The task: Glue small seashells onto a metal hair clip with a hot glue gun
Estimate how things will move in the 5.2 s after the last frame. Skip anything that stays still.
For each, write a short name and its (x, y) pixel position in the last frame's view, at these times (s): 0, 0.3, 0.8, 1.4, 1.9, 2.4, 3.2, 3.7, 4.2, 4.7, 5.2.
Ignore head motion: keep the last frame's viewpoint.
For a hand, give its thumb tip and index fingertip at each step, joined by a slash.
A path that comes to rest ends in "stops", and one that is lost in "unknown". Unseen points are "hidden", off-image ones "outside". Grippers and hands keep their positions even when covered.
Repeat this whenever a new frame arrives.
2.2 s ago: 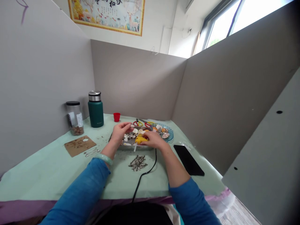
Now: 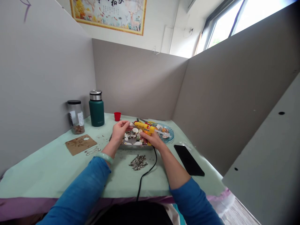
yellow hot glue gun: (146, 128) (145, 128) (145, 128) (145, 128) (146, 128) (145, 128) (149, 125) (151, 125) (151, 125) (150, 126) (149, 127)
metal hair clip with small seashells: (131, 124) (131, 124) (131, 125) (131, 125) (131, 124) (131, 125) (133, 126) (139, 129) stops
left hand: (131, 122)/(129, 122) (131, 122)/(129, 122) (132, 122)/(129, 123) (132, 122)/(129, 123) (132, 122)/(130, 123) (132, 122)/(130, 123) (133, 123)/(131, 124) (139, 129)/(137, 130) (139, 132)/(139, 128) stops
right hand: (140, 133)/(140, 136) (140, 133)/(140, 136) (140, 133)/(140, 135) (139, 134)/(140, 136) (140, 133)/(141, 137) (139, 133)/(141, 137) (141, 131)/(143, 133) stops

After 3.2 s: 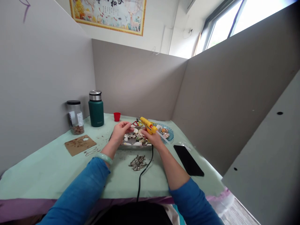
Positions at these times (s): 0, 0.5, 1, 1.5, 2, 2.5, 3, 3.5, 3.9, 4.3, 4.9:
metal hair clip with small seashells: (132, 126) (139, 129) stops
left hand: (133, 123)/(131, 124) (139, 130)/(137, 131) (139, 132)/(138, 129) (139, 132)/(138, 129) (139, 132)/(138, 129) (140, 133)/(140, 130) (139, 132)/(139, 129) (141, 133)/(139, 130) (140, 133)/(139, 130) (140, 132)/(139, 129) (142, 133)/(139, 132)

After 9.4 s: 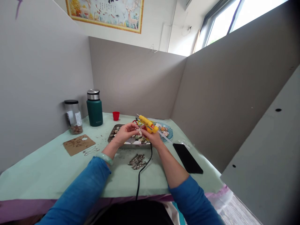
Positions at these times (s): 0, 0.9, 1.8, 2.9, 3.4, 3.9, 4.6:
yellow hot glue gun: (149, 124) (148, 125) (149, 124) (150, 124) (147, 126) (144, 128) (145, 128)
metal hair clip with small seashells: (139, 129) (139, 130) (139, 129) (138, 128) (132, 124) stops
left hand: (140, 132)/(138, 129) (140, 133)/(138, 129) (139, 129)/(139, 128) (138, 128)/(137, 128) (132, 122)/(130, 123) stops
right hand: (141, 130)/(141, 129) (141, 130)/(142, 132) (142, 129)/(143, 132) (143, 128)/(143, 131) (140, 131)/(142, 134) stops

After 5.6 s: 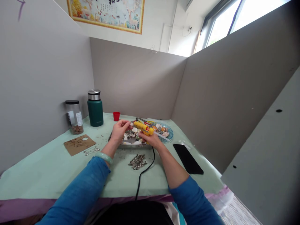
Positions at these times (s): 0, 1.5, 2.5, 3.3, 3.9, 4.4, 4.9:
metal hair clip with small seashells: (131, 124) (132, 123) (131, 124) (138, 129) (139, 130) stops
left hand: (131, 122)/(129, 122) (131, 122)/(129, 122) (131, 122)/(129, 122) (137, 128)/(137, 128) (140, 132)/(139, 129) stops

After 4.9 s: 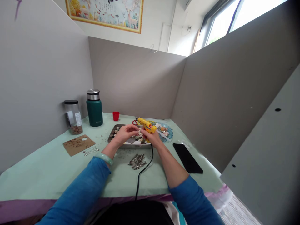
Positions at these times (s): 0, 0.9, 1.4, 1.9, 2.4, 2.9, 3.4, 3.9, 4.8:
yellow hot glue gun: (148, 126) (147, 126) (147, 125) (146, 125) (147, 125) (147, 125) (147, 125) (143, 128) (139, 141)
metal hair clip with small seashells: (140, 130) (139, 130) (140, 130) (139, 130) (139, 130) (139, 129) (139, 130) (131, 123) (136, 127)
left hand: (140, 133)/(139, 130) (139, 133)/(138, 132) (139, 132)/(138, 132) (139, 132)/(138, 132) (139, 133)/(138, 131) (139, 132)/(138, 132) (139, 132)/(138, 132) (131, 122)/(127, 122) (138, 129)/(135, 126)

